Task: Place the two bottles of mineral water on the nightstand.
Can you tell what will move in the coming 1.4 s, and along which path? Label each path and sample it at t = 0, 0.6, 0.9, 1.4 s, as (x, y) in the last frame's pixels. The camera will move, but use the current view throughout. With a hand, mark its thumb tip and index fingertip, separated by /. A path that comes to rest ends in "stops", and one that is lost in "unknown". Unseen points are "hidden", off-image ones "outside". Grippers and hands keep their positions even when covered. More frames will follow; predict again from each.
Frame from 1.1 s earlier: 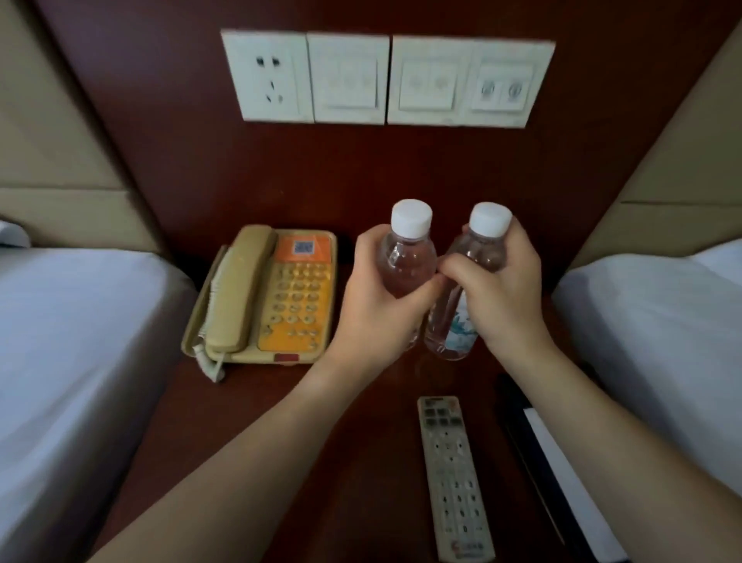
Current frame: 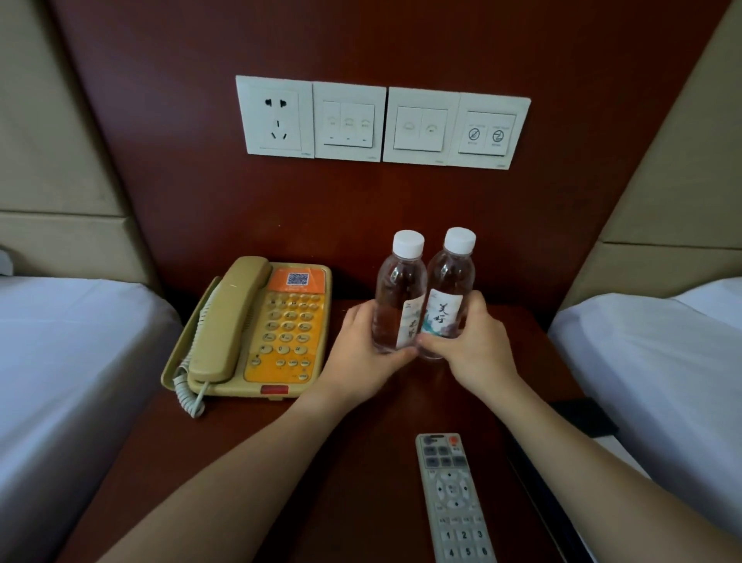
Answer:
clear water bottle with white cap: (400, 294) (386, 269) (382, 264) (384, 261)
clear water bottle with white cap: (448, 293) (431, 268) stops
left hand: (414, 346)/(394, 305) (404, 322)/(384, 291) (401, 317)/(378, 287) (403, 314)/(378, 287)
right hand: (413, 342)/(445, 306) (402, 328)/(424, 291) (400, 323)/(420, 287) (402, 323)/(419, 286)

